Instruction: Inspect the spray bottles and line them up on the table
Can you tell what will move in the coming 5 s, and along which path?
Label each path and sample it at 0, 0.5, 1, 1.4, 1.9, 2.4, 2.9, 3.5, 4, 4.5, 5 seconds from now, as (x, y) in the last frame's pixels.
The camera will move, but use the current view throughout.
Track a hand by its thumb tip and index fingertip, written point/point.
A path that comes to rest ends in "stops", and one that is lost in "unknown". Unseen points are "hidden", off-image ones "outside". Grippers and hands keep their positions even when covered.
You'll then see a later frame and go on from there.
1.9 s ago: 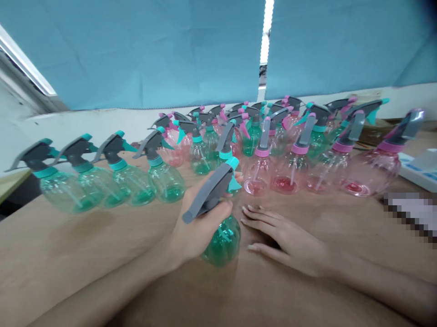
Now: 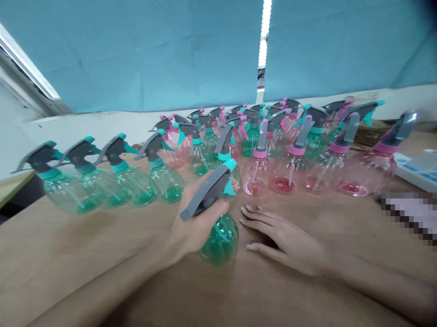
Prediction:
green spray bottle: hidden (217, 225) (218, 224) (216, 221) (195, 216) (193, 188) (195, 174) (191, 170) stops
green spray bottle: (225, 159) (225, 159) (225, 159) (225, 159) (225, 159) (225, 159) (225, 159) (225, 159) (222, 169) (225, 203) (221, 233)

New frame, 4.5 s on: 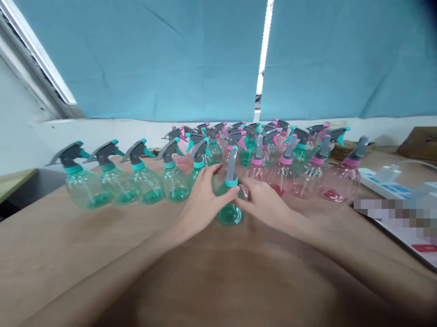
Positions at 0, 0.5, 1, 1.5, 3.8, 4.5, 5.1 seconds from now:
green spray bottle: (231, 194) (227, 215) (224, 210) (226, 209) hidden (228, 209) (228, 209)
left hand: (236, 186)/(224, 167) (240, 191)/(245, 177) (230, 192)/(236, 190) (234, 190)/(239, 183) unknown
right hand: (228, 195)/(232, 190) (241, 234)/(238, 207) (256, 243)/(245, 210) (258, 234)/(247, 211) (260, 227)/(250, 208) stops

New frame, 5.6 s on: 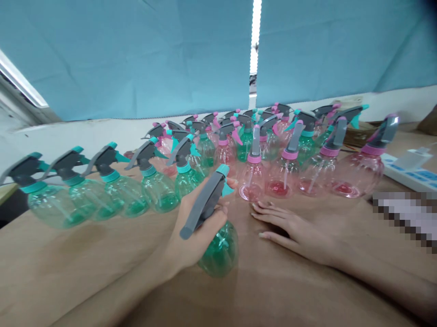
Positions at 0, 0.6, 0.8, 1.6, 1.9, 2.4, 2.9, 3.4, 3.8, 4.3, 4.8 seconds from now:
left hand: (227, 212)/(232, 195) (228, 212)/(234, 197) (225, 212)/(226, 209) unknown

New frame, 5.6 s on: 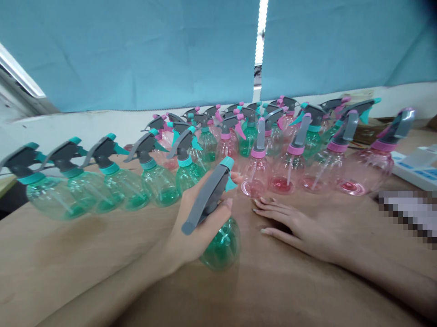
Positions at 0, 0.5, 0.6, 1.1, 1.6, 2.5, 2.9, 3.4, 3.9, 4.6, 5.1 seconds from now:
green spray bottle: (218, 229) (218, 229) (218, 230) (218, 230) (217, 233) (222, 183) (221, 173) (222, 168) stops
pink spray bottle: (257, 166) (257, 166) (257, 166) (257, 166) (257, 166) (257, 166) (257, 166) (257, 166) (257, 166) (260, 176) (270, 243)
left hand: (234, 203)/(242, 181) (230, 204)/(242, 182) (230, 207)/(242, 188) (230, 204)/(239, 189) (239, 195)/(239, 177) (192, 234)/(202, 225) (192, 237)/(204, 230) (193, 237)/(202, 230) (193, 232)/(201, 226) (198, 231)/(204, 226) (264, 230)/(251, 192)
right hand: (264, 233)/(253, 210) (264, 233)/(253, 210) (264, 234)/(253, 210) (263, 239)/(251, 217) (221, 266)/(220, 212) (219, 189)/(230, 177) (219, 179)/(228, 166) (230, 183)/(231, 155) (268, 173)/(272, 154) (254, 177)/(264, 171) (253, 244)/(269, 214)

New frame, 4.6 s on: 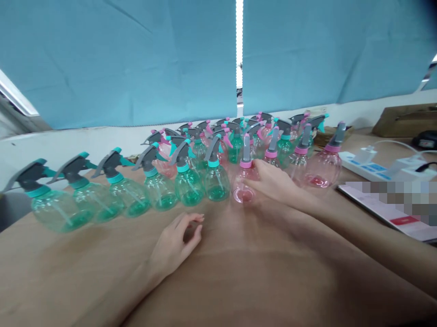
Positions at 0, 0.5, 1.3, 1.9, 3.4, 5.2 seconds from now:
pink spray bottle: (244, 175) (251, 214) (237, 221) (224, 199) stops
left hand: (198, 227)/(202, 222) (249, 214)/(238, 187) (239, 201)/(245, 179) (224, 188)/(231, 185) (226, 196)/(234, 190) (230, 190)/(232, 191)
right hand: (241, 178)/(250, 172) (242, 226)/(253, 204) (235, 268)/(229, 211) (251, 259)/(236, 222) (254, 238)/(242, 215) (255, 237)/(242, 216)

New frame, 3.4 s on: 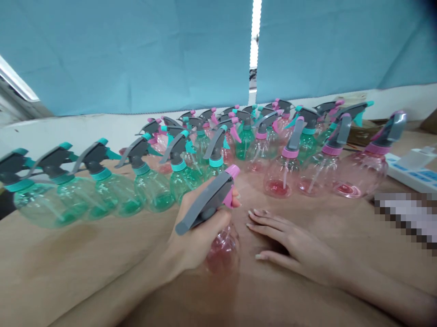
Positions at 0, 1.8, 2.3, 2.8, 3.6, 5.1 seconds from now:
pink spray bottle: (220, 236) (222, 234) (222, 234) (222, 234) (222, 235) (232, 238)
left hand: (228, 212)/(238, 204) (232, 203)/(237, 204) (231, 201)/(239, 189) unknown

